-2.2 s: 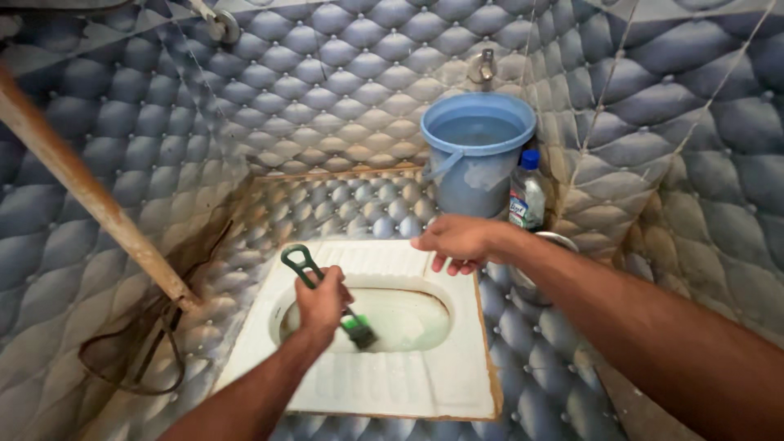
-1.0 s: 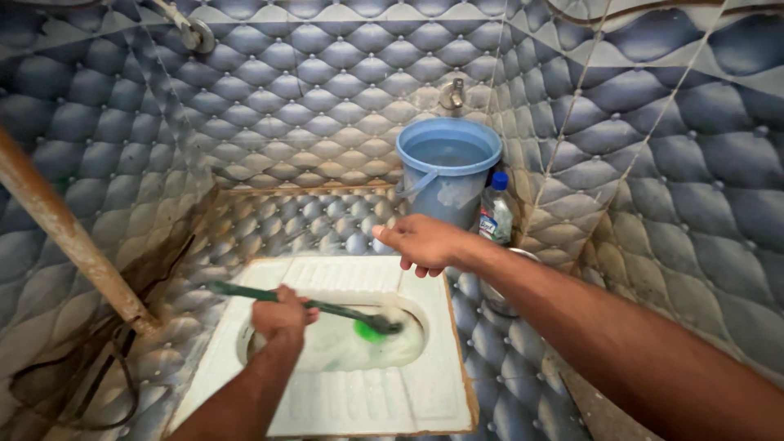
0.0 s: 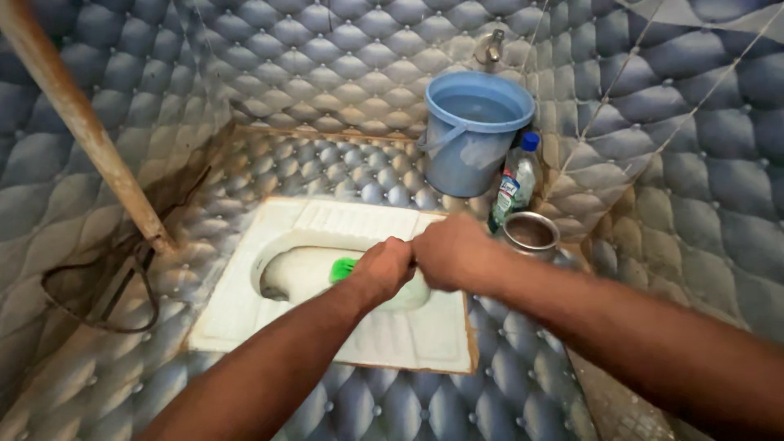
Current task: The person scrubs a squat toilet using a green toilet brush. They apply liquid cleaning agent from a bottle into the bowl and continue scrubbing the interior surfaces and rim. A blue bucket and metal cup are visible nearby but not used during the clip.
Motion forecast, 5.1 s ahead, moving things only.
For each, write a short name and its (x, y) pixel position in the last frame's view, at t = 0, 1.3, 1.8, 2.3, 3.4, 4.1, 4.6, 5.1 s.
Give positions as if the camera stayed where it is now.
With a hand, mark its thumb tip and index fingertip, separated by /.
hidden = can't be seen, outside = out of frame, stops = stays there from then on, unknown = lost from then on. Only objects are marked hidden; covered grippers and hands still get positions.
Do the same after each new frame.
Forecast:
green toilet brush: (365, 265) (390, 302) (399, 261) (419, 275) (427, 288) (450, 295) (369, 291) (450, 273)
left hand: (411, 269)/(411, 265) (276, 251)/(275, 226) (260, 264)/(261, 242) (263, 263)/(262, 242) (261, 268)/(261, 249) (256, 273)/(254, 256) stops
right hand: (436, 271)/(439, 262) (447, 310)/(434, 300) (454, 265)/(444, 261) (486, 294)/(458, 270) (477, 324)/(467, 293) (514, 321)/(507, 311) (404, 279)/(430, 269) (471, 279)/(487, 277)

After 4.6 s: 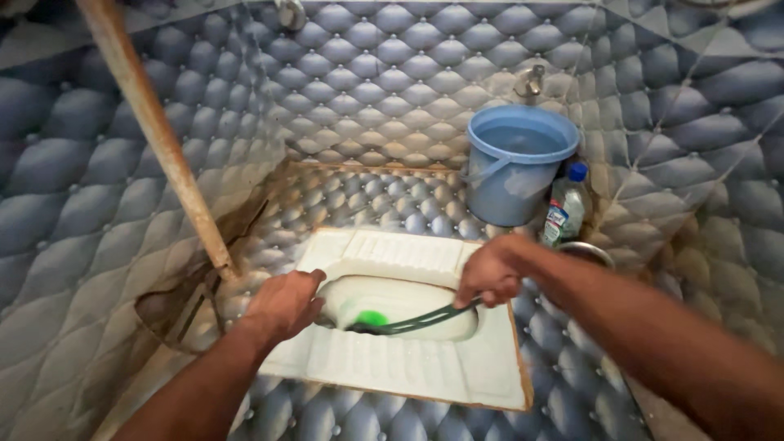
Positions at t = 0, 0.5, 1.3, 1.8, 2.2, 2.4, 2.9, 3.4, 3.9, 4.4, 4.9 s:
green toilet brush: (423, 320) (505, 303) (499, 319) (413, 316) (395, 300) (408, 307) (385, 319) (389, 322) (390, 325) (380, 285) (366, 298)
left hand: (319, 302)/(317, 286) (318, 303)/(317, 284) (313, 305)/(312, 287) (319, 299)/(318, 280) (316, 304)/(316, 283) (316, 298)/(316, 277) (286, 273)/(286, 257) (272, 266)/(264, 254) (283, 259)/(282, 242) (280, 262)/(272, 251) (280, 261)/(273, 251)
right hand: (457, 308)/(483, 299) (528, 310)/(545, 308) (562, 340)/(553, 336) (446, 315)/(467, 316) (441, 306)/(423, 295) (453, 319)/(440, 308) (400, 320)/(415, 326) (409, 324)/(426, 334) (435, 335)/(431, 333) (415, 294)/(408, 287) (395, 299)/(396, 299)

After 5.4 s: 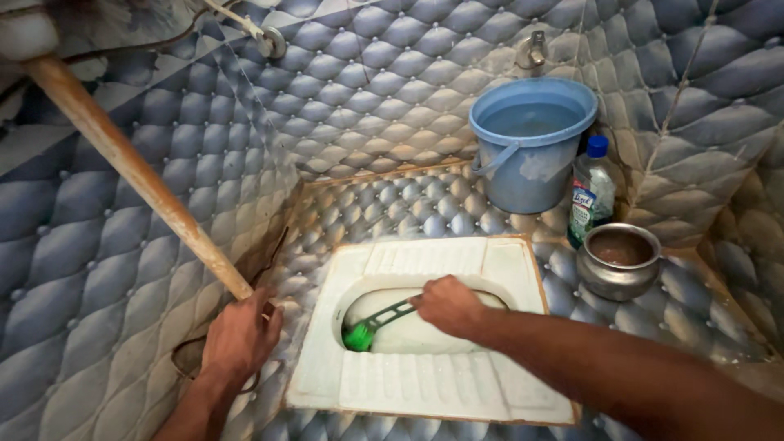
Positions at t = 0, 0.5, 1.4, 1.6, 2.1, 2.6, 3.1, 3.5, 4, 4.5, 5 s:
green toilet brush: (392, 314) (403, 294) (392, 311) (402, 307) (450, 302) (455, 303) (476, 327) (462, 295) (437, 287) (434, 287) (444, 295)
left hand: (279, 312)/(273, 297) (282, 312)/(271, 306) (280, 323)/(275, 302) (277, 321)/(268, 309) (285, 309)/(276, 295) (339, 292)/(336, 274) (462, 354)/(458, 318) (469, 308)/(460, 297) (449, 300)/(437, 289) (449, 305)/(436, 291) (450, 291)/(444, 293)
right hand: (426, 308)/(417, 300) (445, 287)/(428, 280) (426, 298)/(426, 302) (435, 295)/(435, 297) (509, 300)/(507, 296) (512, 307)/(515, 295) (500, 325)/(513, 331) (470, 270)/(476, 284) (432, 271)/(442, 270) (427, 275)/(432, 251) (430, 279)/(438, 260)

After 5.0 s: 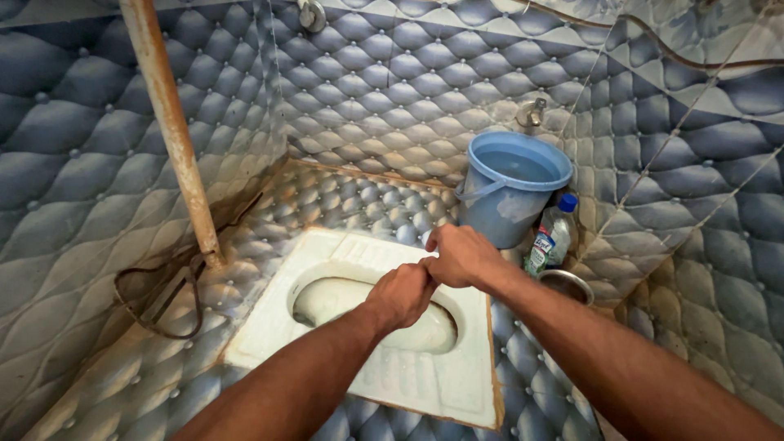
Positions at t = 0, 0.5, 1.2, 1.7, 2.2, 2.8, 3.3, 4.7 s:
green toilet brush: (430, 282) (430, 318) hidden hidden hidden hidden (368, 329) (367, 315)
left hand: (436, 280)/(427, 281) (459, 283)/(461, 284) (476, 299)/(477, 300) (406, 315)/(412, 302) (430, 327)/(434, 307) (407, 326)/(408, 315) (405, 356)/(405, 350) (267, 311)/(261, 290)
right hand: (424, 263)/(433, 250) (432, 260)/(464, 270) (483, 296)/(485, 282) (386, 304)/(384, 293) (411, 326)/(410, 316) (389, 330)/(386, 329) (412, 373)/(414, 370) (410, 329)/(409, 327)

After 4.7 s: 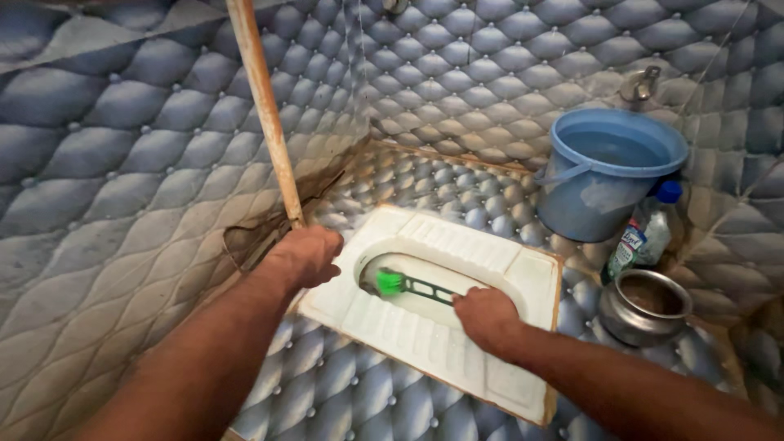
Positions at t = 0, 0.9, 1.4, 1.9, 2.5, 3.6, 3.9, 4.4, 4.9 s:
green toilet brush: (426, 290) (415, 273) (512, 321) (431, 255) (441, 268) (483, 264) (487, 276) (480, 253) (420, 236)
left hand: (335, 274)/(332, 255) (347, 268)/(347, 255) (343, 260)/(346, 249) (330, 261)/(329, 247) (330, 260)/(328, 249) (337, 259)/(338, 251) (336, 261)/(338, 251) (335, 259)/(337, 251) (335, 252)/(332, 245)
right hand: (467, 310)/(467, 308) (469, 295)/(452, 277) (610, 381)/(570, 342) (494, 299)/(469, 266) (517, 293)/(482, 270) (579, 293)/(532, 267) (581, 304)/(534, 275) (581, 289)/(528, 257) (466, 274)/(456, 252)

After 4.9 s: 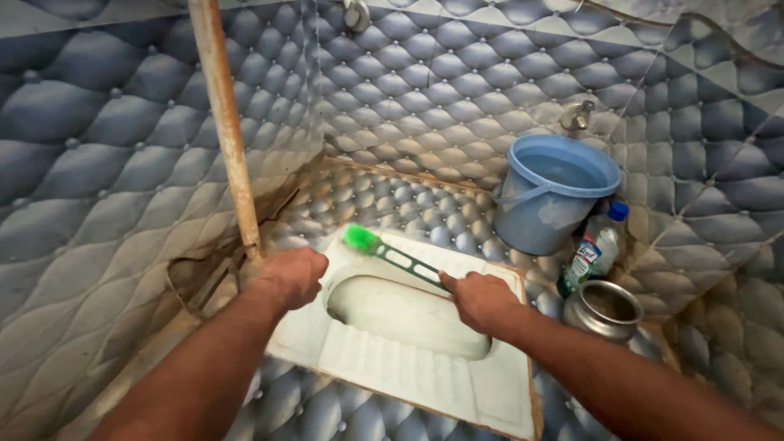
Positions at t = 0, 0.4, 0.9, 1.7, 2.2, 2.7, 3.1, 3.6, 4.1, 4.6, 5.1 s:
green toilet brush: (408, 262) (418, 285) (383, 285) (382, 320) (382, 320) (412, 254) (472, 244) (484, 266) (460, 294) (433, 279) (464, 293)
left hand: (317, 284)/(313, 276) (288, 276)/(285, 274) (295, 276)/(293, 270) (289, 258)/(289, 259) (288, 248)/(289, 244) (294, 251)/(295, 240) (294, 256)/(293, 244) (316, 253)/(316, 247) (317, 247)/(318, 237) (307, 241)/(309, 231) (305, 244)/(307, 235)
right hand: (459, 300)/(446, 276) (459, 330)/(450, 311) (419, 329)/(415, 311) (451, 375)/(433, 341) (445, 377)/(429, 346) (447, 293)/(440, 277) (478, 288)/(483, 281) (511, 314)/(510, 288) (534, 362)/(502, 328) (480, 337)/(471, 308) (526, 352)/(505, 320)

